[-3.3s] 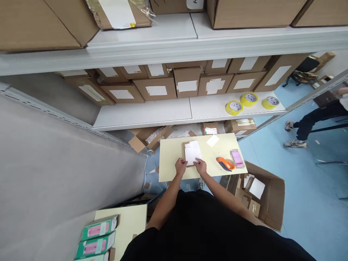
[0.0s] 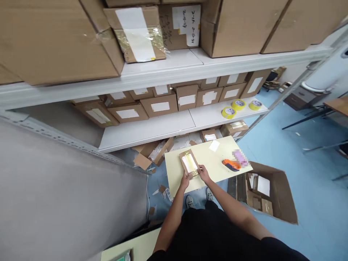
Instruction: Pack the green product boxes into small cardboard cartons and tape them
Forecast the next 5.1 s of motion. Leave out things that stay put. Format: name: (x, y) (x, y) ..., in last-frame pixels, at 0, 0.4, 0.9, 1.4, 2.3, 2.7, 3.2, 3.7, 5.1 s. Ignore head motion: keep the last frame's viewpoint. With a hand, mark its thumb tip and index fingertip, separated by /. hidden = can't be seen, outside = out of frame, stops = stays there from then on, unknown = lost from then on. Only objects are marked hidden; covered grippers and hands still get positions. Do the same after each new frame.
small brown cardboard carton: (189, 163) (207, 154) (247, 173) (247, 176) (248, 179) stops
white shipping label: (189, 163) (205, 154) (244, 169) (245, 172) (248, 178) stops
orange and blue tape dispenser: (232, 165) (232, 165) (232, 165) (232, 165) (232, 165) (232, 165) (232, 162) (230, 163) (229, 152)
left hand: (195, 172)/(188, 165) (211, 163)/(206, 155) (269, 176)/(264, 172) (294, 159)/(287, 152) (259, 148)/(254, 141) (229, 145)/(224, 138) (226, 155)/(221, 150) (225, 165)/(219, 161) (225, 136)/(227, 140)
right hand: (198, 169)/(197, 167) (221, 164)/(220, 161) (282, 184)/(278, 181) unknown

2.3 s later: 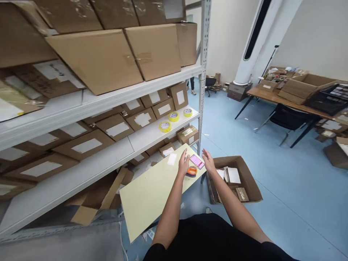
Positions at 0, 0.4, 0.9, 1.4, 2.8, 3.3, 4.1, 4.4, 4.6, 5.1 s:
orange and blue tape dispenser: (191, 172) (191, 172) (189, 172) (190, 173) (166, 169) (161, 155) (151, 137) stops
left hand: (189, 155)/(187, 149) (162, 163)/(160, 157) (169, 171)/(167, 167) (172, 181)/(169, 179) (140, 161)/(145, 164) (137, 167)/(133, 155) (123, 167)/(115, 162) (126, 163)/(120, 159) (128, 161)/(122, 156) (111, 181)/(108, 173)
right hand: (202, 154)/(202, 149) (175, 162)/(175, 155) (189, 170)/(189, 166) (187, 174)/(189, 173) (162, 174)/(164, 171) (160, 161)/(162, 155) (152, 138)/(151, 136) (152, 139)/(150, 133) (152, 139)/(150, 132) (141, 159)/(139, 150)

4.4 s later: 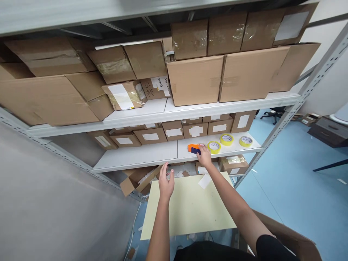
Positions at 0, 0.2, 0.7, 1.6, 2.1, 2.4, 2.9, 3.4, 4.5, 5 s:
green product box with pink picture: hidden hidden outside outside outside outside outside outside (180, 197) (185, 198)
left hand: (172, 170)/(168, 162) (174, 168)/(170, 160) (156, 179)/(155, 169) outside outside outside outside outside (177, 201)/(173, 191) (182, 202)/(181, 189)
right hand: (198, 153)/(198, 146) (199, 155)/(200, 146) (184, 172)/(185, 161) outside outside outside outside outside (182, 198)/(182, 189) unknown

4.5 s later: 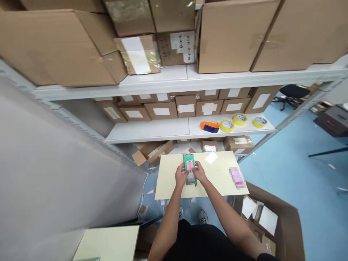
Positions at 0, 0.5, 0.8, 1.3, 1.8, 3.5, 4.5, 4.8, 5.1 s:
green product box with pink picture: (190, 168) (193, 170) (190, 169) (187, 172) (186, 171) (186, 175) (184, 168) stops
pale green tumbler: hidden hidden hidden hidden (185, 170) (195, 165) (195, 157) (194, 157) (192, 158)
left hand: (187, 171)/(184, 162) (191, 172)/(190, 162) (188, 172)/(188, 163) (185, 169)/(184, 161) (183, 176)/(185, 164) (192, 169)/(186, 155) (198, 153)/(182, 135) (196, 150)/(181, 134) (195, 150)/(181, 133)

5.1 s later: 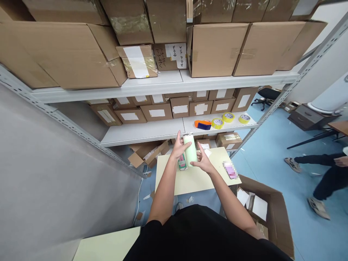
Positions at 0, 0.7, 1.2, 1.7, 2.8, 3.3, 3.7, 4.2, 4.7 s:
green product box with pink picture: (182, 164) (182, 164) (182, 164) (181, 157) (184, 163) (186, 167) stops
pale green tumbler: (190, 150) (192, 148) (189, 153) (192, 157) (194, 155) (189, 154) (189, 159) (187, 166) (187, 167)
left hand: (193, 142)/(178, 130) (193, 143)/(181, 130) (193, 150)/(183, 138) (185, 156)/(185, 154) unknown
right hand: (190, 162)/(198, 142) (190, 159)/(200, 141) (192, 153)/(196, 141) (194, 149)/(194, 142) (198, 149)/(200, 145) (193, 150)/(195, 145) (189, 159)/(189, 153) (187, 168)/(186, 163) (190, 168)/(191, 165)

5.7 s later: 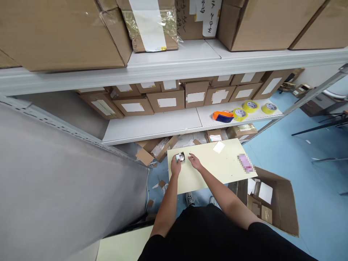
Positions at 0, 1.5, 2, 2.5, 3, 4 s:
orange and blue tape dispenser: (223, 117) (222, 117) (219, 144) (232, 166) (245, 169) (276, 223)
left hand: (179, 158)/(175, 154) (202, 152)/(198, 145) (201, 156)/(198, 149) (204, 171)/(201, 164) (218, 175)/(214, 167) outside
right hand: (188, 157)/(188, 154) (220, 123)/(218, 118) (220, 152)/(219, 148) (230, 171)/(230, 169) (236, 167)/(235, 161) outside

